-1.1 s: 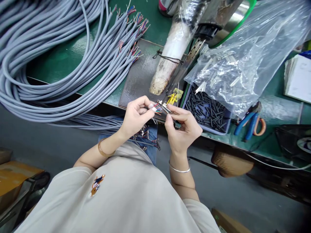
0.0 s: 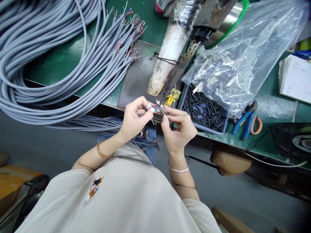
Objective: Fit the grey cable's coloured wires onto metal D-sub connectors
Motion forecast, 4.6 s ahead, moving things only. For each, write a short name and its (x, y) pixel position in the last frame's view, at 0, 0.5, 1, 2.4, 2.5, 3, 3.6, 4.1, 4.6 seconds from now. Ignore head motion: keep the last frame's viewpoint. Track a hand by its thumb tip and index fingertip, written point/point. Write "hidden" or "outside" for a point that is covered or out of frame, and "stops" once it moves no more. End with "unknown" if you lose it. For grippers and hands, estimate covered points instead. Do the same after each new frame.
metal D-sub connector: (161, 108) (161, 106) (161, 107) (161, 105) (161, 105) (160, 105) (160, 113) (156, 114) (157, 112)
grey cable with coloured wires: (147, 112) (147, 112) (147, 112) (146, 113) (147, 113) (146, 112) (147, 116) (145, 120) (146, 120)
thin solder wire: (175, 96) (173, 100) (172, 101) hidden hidden hidden (191, 103) (169, 106) (173, 99)
left hand: (158, 112)/(149, 112) (155, 111)/(149, 112) (156, 111)/(150, 112) (154, 111)/(150, 114) (154, 111)/(150, 113) (153, 110)/(148, 112) (156, 116)/(147, 117) (154, 120)/(154, 113) (159, 120)/(153, 120)
right hand: (163, 116)/(165, 121) (162, 115)/(165, 119) (161, 116)/(163, 120) (161, 113)/(163, 116) (162, 114)/(164, 118) (160, 111)/(163, 114) (202, 129)/(219, 124) (160, 120)/(163, 125) (162, 120)/(164, 122)

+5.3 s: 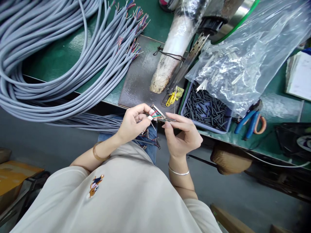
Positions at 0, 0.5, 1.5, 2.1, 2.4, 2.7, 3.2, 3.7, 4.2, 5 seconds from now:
metal D-sub connector: (157, 111) (156, 112) (159, 116) (158, 116) (159, 116) (159, 118) (159, 111) (161, 103) stops
grey cable with coloured wires: (149, 118) (146, 121) (148, 124) (146, 125) (146, 125) (146, 125) (146, 118) (147, 110) stops
left hand: (156, 121)/(152, 118) (153, 125)/(153, 121) (156, 127)/(153, 125) (152, 129)/(155, 125) (156, 128)/(154, 125) (159, 127)/(154, 125) (160, 118)/(151, 117) (158, 107)/(151, 108) (157, 105)/(150, 107) (156, 108)/(152, 109)
right hand: (164, 122)/(167, 125) (161, 125)/(165, 128) (160, 124)/(163, 127) (162, 124)/(166, 128) (162, 124)/(165, 127) (161, 124)/(165, 128) (163, 121)/(164, 122) (163, 115)/(164, 118) stops

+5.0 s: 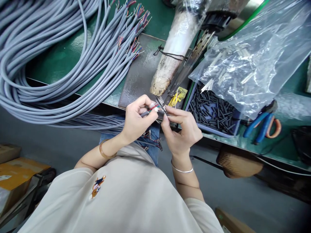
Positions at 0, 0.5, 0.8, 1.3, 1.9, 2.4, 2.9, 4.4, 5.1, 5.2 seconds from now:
metal D-sub connector: (162, 106) (162, 105) (163, 103) (164, 107) (162, 104) (163, 106) (162, 106) (165, 104) (168, 129) (165, 125)
grey cable with coloured wires: (147, 113) (148, 112) (148, 111) (149, 114) (148, 112) (148, 111) (148, 114) (150, 111) (149, 129) (147, 128)
thin solder wire: hidden hidden hidden (192, 103) (180, 95) (181, 93) (179, 96) hidden hidden hidden
left hand: (157, 111)/(152, 112) (157, 111)/(153, 112) (158, 110)/(154, 110) (158, 115)/(152, 114) (157, 112)/(153, 111) (156, 112)/(153, 111) (158, 114)/(153, 113) (160, 110)/(154, 112) (167, 134)/(156, 127) (163, 131)/(153, 123)
right hand: (164, 116)/(165, 120) (165, 114)/(165, 117) (165, 113)/(166, 115) (209, 133)/(218, 126) (166, 117)/(168, 120) (165, 118)/(167, 121) (165, 117)/(167, 120) (165, 115)/(167, 119) (163, 131)/(167, 135) (163, 129)/(168, 132)

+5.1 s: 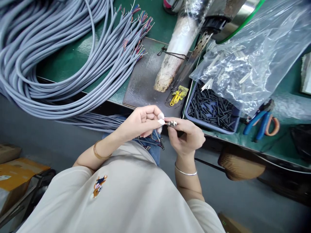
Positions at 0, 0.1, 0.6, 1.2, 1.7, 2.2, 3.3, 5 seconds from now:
metal D-sub connector: (172, 123) (169, 119) (164, 115) (164, 109) (166, 103) (166, 101) (166, 109) (163, 103)
grey cable with coloured wires: (154, 123) (152, 121) (151, 120) (151, 115) (151, 108) (152, 107) (152, 116) (150, 113)
thin solder wire: hidden hidden (193, 100) (183, 100) (182, 91) (182, 90) (183, 93) (182, 94)
left hand: (171, 126)/(160, 121) (168, 123)/(157, 117) (162, 124)/(158, 124) (165, 117)/(155, 116) (162, 108)/(159, 111) (160, 107)/(158, 109) (164, 114)/(160, 114) (159, 110)/(159, 111)
right hand: (166, 127)/(170, 130) (166, 124)/(171, 127) (186, 116)/(182, 117) (168, 119)/(169, 122) (169, 114)/(170, 119) (169, 113)/(171, 116) (171, 116)/(172, 119) (167, 113)/(167, 116)

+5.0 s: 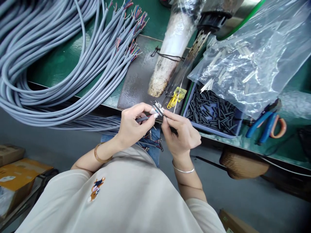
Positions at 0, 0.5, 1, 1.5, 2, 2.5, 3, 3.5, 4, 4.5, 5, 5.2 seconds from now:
metal D-sub connector: (158, 108) (162, 131) (157, 117) (160, 116) (166, 121) (161, 118) (158, 107) (160, 104) stops
grey cable with coloured wires: (145, 118) (144, 138) (143, 124) (146, 127) (148, 132) (145, 127) (145, 116) (146, 111) (146, 110) (147, 110) stops
thin solder wire: (178, 98) (201, 99) (220, 99) (180, 97) (185, 96) (176, 103) (175, 99) (176, 96) (175, 96) (178, 98) (176, 96) (175, 96)
black heat-shrink sleeve: hidden hidden hidden (168, 124) (168, 133) (167, 129) hidden hidden hidden hidden hidden hidden
left hand: (154, 115)/(154, 116) (153, 139)/(158, 138) (156, 127)/(151, 127) (156, 127)/(155, 128) (157, 136)/(159, 132) (157, 127)/(154, 128) (156, 116)/(150, 117) (157, 110)/(150, 112) (159, 109)/(150, 110) (159, 113)/(149, 112) (159, 109)/(149, 110) (159, 110)/(149, 110)

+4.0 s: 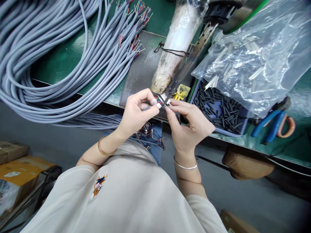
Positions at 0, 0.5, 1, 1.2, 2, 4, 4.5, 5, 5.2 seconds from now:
grey cable with coloured wires: (149, 107) (149, 107) (150, 105) (150, 105) (149, 115) hidden hidden hidden hidden
bundle of grey cables with connectors: (105, 122) (105, 122) (105, 122) (105, 122) (105, 122) hidden hidden (73, 123) (73, 123)
thin solder wire: (179, 93) (181, 95) (179, 93) (179, 93) (183, 92) (193, 111) (193, 104) (190, 102) (190, 102)
left hand: (162, 107)/(152, 108) (161, 110)/(151, 110) (162, 106)/(151, 107) (161, 107)/(151, 107) (156, 114)/(155, 117) unknown
right hand: (168, 110)/(166, 110) (175, 117)/(177, 115) (168, 110)/(166, 112) (166, 110)/(165, 109) (167, 114)/(168, 118) (185, 134)/(189, 137) (183, 133)/(187, 133) (180, 131)/(183, 132) (181, 130)/(184, 131)

